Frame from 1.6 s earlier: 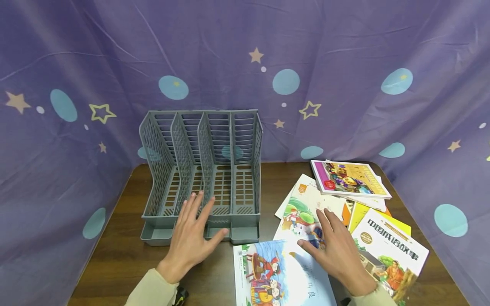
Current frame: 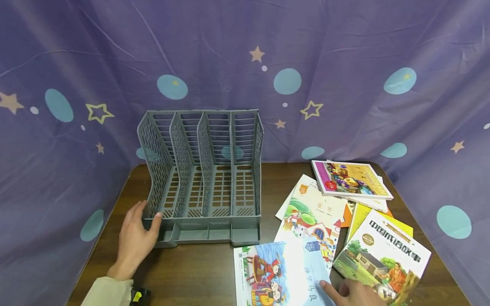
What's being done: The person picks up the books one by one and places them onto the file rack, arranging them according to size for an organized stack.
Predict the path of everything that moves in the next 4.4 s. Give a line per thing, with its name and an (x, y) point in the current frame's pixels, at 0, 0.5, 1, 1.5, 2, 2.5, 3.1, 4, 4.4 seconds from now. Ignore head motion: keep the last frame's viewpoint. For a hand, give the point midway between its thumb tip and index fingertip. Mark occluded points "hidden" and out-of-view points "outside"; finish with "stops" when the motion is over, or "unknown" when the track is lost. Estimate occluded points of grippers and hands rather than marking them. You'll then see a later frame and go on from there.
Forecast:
light blue picture book: (284, 281) (284, 281) (284, 280) (285, 279) (285, 281) (287, 278) (291, 270) (294, 262) (294, 258)
right hand: (326, 294) (322, 298) (320, 299) (324, 299) (317, 297) (321, 290) (324, 271) (323, 247) (321, 241)

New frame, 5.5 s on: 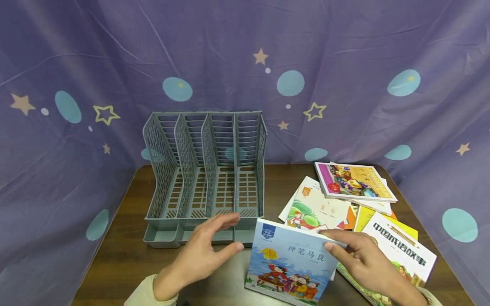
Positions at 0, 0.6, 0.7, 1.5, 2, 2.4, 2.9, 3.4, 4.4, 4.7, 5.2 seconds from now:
light blue picture book: (292, 264) (283, 271) (283, 271) (282, 275) (280, 275) (275, 271) (252, 255) (227, 238) (182, 206) (167, 195) (152, 183)
left hand: (236, 230) (253, 249) (252, 250) (256, 254) (253, 255) (250, 254) (221, 242) (191, 229) (137, 204) (122, 192) (102, 181)
right hand: (316, 240) (309, 247) (308, 248) (307, 251) (305, 252) (308, 255) (330, 237) (348, 223) (392, 221) (398, 226) (403, 232)

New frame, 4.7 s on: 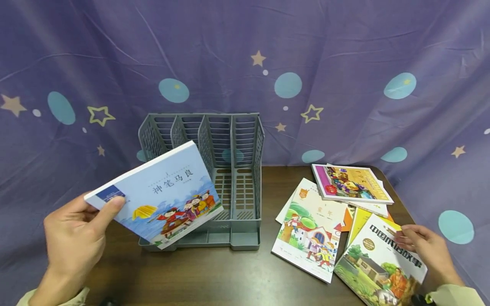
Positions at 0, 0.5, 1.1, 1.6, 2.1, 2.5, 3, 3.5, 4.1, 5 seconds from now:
light blue picture book: (162, 198) (147, 186) (130, 177) (122, 175) (118, 174) (119, 171) (127, 166) (139, 165) (150, 168) (156, 165)
left hand: (115, 195) (95, 184) (80, 176) (75, 173) (73, 172) (75, 170) (85, 160) (104, 158) (123, 161) (135, 160)
right hand: (395, 228) (400, 234) (406, 239) (408, 242) (410, 245) stops

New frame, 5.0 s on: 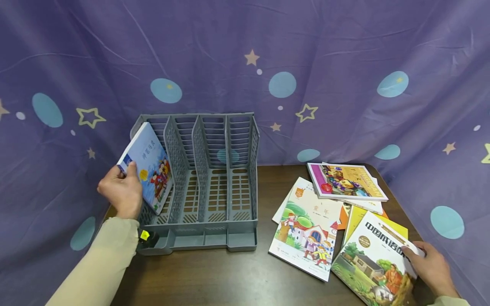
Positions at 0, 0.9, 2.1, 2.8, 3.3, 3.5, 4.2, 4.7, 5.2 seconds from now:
light blue picture book: (149, 167) (149, 166) (151, 166) (160, 173) stops
white and green storybook with black title: (377, 261) (377, 261) (377, 261) (377, 260) (379, 261) (379, 261) (380, 260) (382, 258) (387, 256)
left hand: (127, 162) (127, 163) (130, 180) (136, 193) (142, 198) (147, 199) (158, 201) (165, 202) (168, 203)
right hand: (405, 244) (405, 243) (406, 256) (409, 259) (417, 255) (421, 253) (428, 245) (425, 238) (433, 233)

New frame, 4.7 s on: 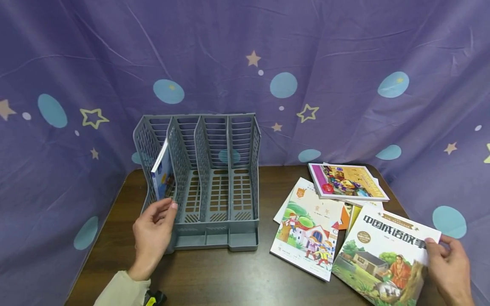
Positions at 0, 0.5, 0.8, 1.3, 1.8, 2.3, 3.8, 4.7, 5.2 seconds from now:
white and green storybook with black title: (383, 258) (388, 256) (393, 252) (384, 245) (362, 245) (348, 245) (318, 252) (302, 262) (299, 264)
left hand: (168, 202) (171, 203) (175, 203) (184, 203) (192, 205) (202, 206) (246, 219) (266, 231) (266, 233)
right hand: (426, 238) (434, 233) (442, 229) (434, 224) (406, 221) (389, 216) (352, 217) (334, 224) (329, 224)

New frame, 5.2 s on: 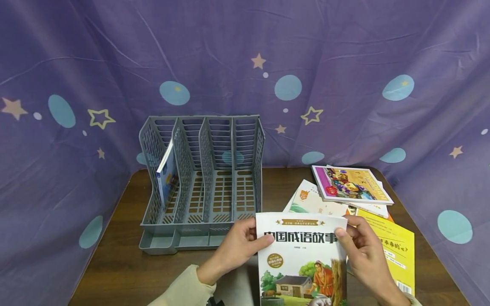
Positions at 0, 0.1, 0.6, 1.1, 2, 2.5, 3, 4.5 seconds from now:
white and green storybook with black title: (302, 266) (301, 266) (299, 267) (292, 261) (280, 247) (259, 228) (231, 209) (173, 174)
left hand: (269, 234) (269, 235) (268, 237) (265, 236) (251, 228) (229, 213) (199, 199) (137, 167)
right hand: (333, 226) (332, 226) (329, 226) (323, 229) (324, 230) (333, 220) (339, 217) (338, 226)

